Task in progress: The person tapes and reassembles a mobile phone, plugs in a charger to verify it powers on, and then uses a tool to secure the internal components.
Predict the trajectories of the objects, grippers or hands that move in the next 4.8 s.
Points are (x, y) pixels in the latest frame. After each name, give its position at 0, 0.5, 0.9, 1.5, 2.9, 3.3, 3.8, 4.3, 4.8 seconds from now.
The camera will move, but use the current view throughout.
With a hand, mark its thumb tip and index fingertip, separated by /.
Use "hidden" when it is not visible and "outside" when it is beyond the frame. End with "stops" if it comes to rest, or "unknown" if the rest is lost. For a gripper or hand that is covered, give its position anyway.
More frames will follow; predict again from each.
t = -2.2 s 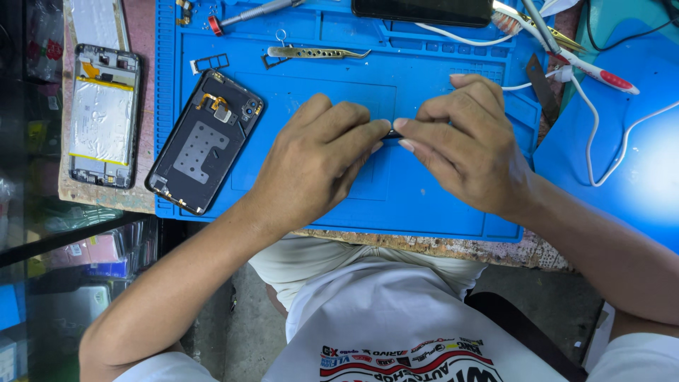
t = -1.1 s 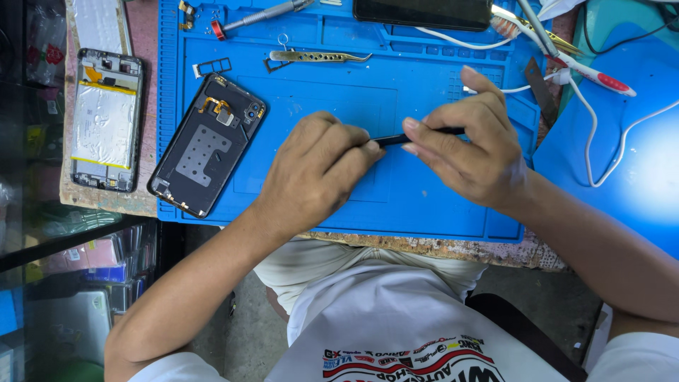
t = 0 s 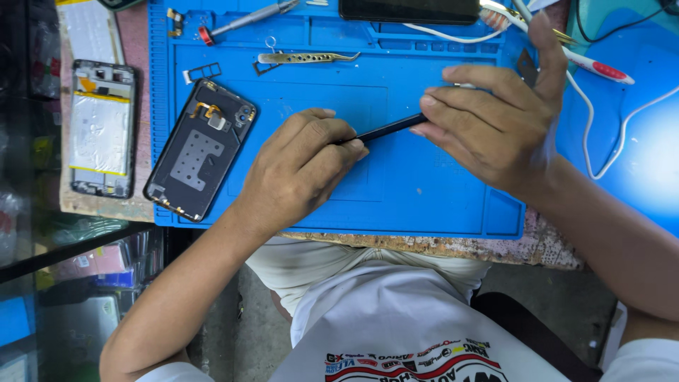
black smartphone: (395, 126) (382, 134) (385, 126) (453, 135) (440, 123) (432, 124) (416, 133) (411, 146) (402, 163)
left hand: (359, 158)/(356, 149) (328, 155)/(335, 137) (335, 153)/(335, 131) (385, 174)/(392, 157) (387, 155)/(370, 87) (383, 154)/(386, 144) (408, 167)/(349, 90) (386, 150)/(359, 112) (368, 184)/(370, 145)
right hand: (425, 127)/(431, 109) (418, 137)/(431, 121) (416, 125)/(433, 112) (434, 158)/(439, 82) (442, 154)/(431, 82) (441, 143)/(419, 88) (437, 157)/(445, 132) (447, 151)/(411, 128) (424, 188)/(419, 156)

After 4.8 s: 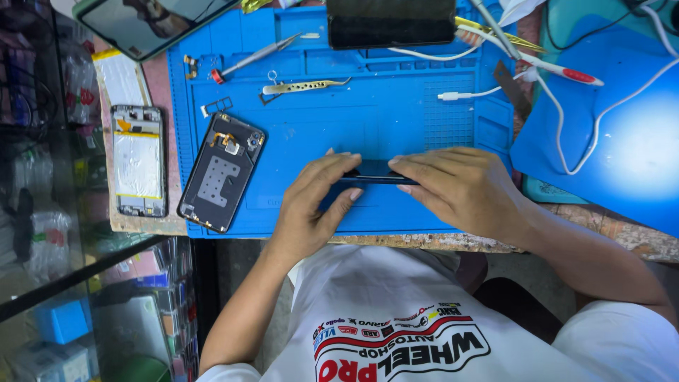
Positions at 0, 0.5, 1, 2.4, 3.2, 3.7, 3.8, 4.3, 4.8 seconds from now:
black smartphone: (384, 173) (367, 180) (371, 174) (401, 169) (383, 165) (391, 167) (391, 168) (391, 183) (376, 199)
left hand: (357, 192)/(354, 160) (355, 192)/(356, 172) (351, 185)/(353, 166) (376, 179)/(381, 165) (378, 176)/(378, 157) (378, 179)/(382, 159) (379, 180)/(383, 161) (360, 162)/(330, 108) (338, 198)/(351, 170)
right hand: (405, 192)/(398, 166) (380, 190)/(375, 166) (385, 188)/(386, 148) (422, 181)/(421, 167) (395, 176)/(390, 156) (405, 161)/(390, 149) (401, 167)/(385, 152) (434, 172)/(367, 176) (414, 189)/(352, 192)

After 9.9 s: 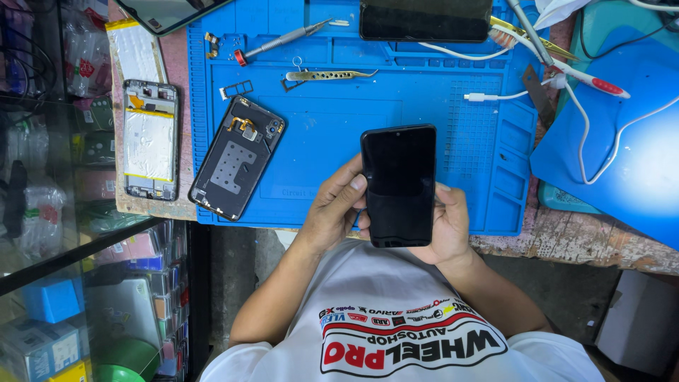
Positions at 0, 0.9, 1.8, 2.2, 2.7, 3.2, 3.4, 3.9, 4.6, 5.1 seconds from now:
black smartphone: (400, 186) (400, 188) (394, 185) (409, 167) (411, 166) (411, 151) (411, 150) (414, 153) (413, 155) (412, 146)
left hand: (361, 179)/(376, 148) (362, 181)/(380, 153) (364, 178)/(350, 125) (385, 180)/(388, 160) (385, 170)/(383, 151) (387, 156)/(392, 140) (398, 161)/(404, 140) (403, 167)/(408, 142) (405, 166)/(410, 147) (392, 151)/(391, 118)
right hand: (443, 183)/(377, 179) (442, 184)/(377, 179) (420, 192)/(382, 177) (419, 181)/(416, 156) (444, 182)/(436, 159) (443, 165)/(440, 150) (440, 164)/(430, 143) (428, 164)/(435, 151) (422, 163)/(426, 158) (429, 150)/(434, 144)

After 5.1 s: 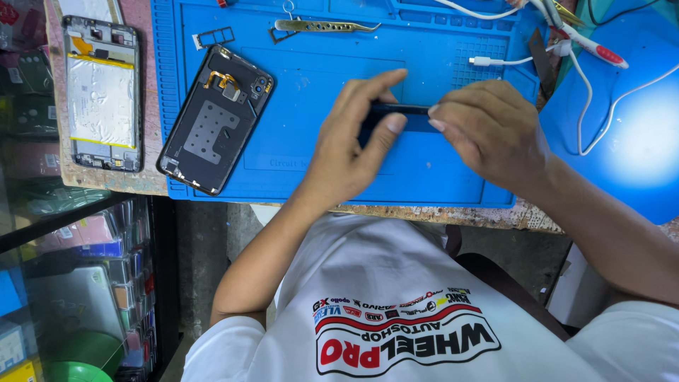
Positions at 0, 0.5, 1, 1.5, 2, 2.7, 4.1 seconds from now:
black smartphone: (418, 117) (407, 115) (409, 116) (386, 122) (370, 134) (372, 103) (349, 104)
white charging cable: (589, 95) (589, 95) (589, 95) (589, 95) (657, 115) (620, 132) (578, 134)
left hand: (399, 121)/(397, 85) (359, 98)/(388, 93) (359, 98)/(385, 95) (346, 115)/(388, 75) (292, 99)/(375, 69) (295, 76)/(367, 48) (285, 111)/(383, 73)
right hand: (433, 123)/(441, 115) (434, 114)/(439, 108) (430, 122)/(435, 112) (482, 104)/(487, 95) (506, 73)/(516, 65) (437, 157)/(458, 151) (387, 185)/(390, 175)

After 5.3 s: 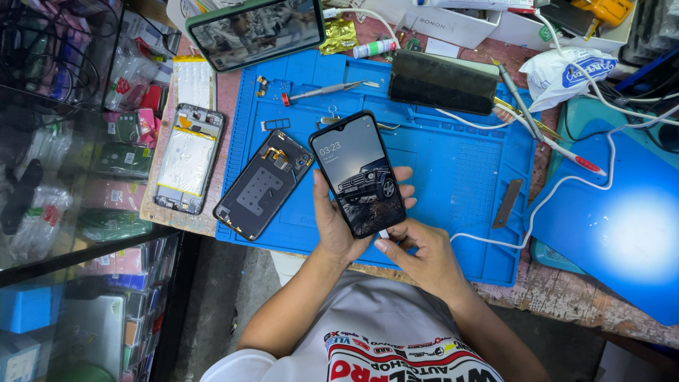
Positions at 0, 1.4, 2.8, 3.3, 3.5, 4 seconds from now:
black smartphone: (358, 175) (399, 141) (408, 189) (410, 181) stops
white charging cable: (530, 218) (527, 161) stops
left hand: (309, 173)/(387, 159) (353, 121)/(424, 127) (390, 213)/(367, 151) (393, 215)/(377, 160) (391, 223)/(376, 161) (420, 219)/(373, 158)
right hand: (380, 244)/(385, 236) (421, 205)/(424, 162) (442, 179)/(386, 186) (449, 175)/(393, 175) (450, 177)/(395, 177) (444, 179)/(399, 174)

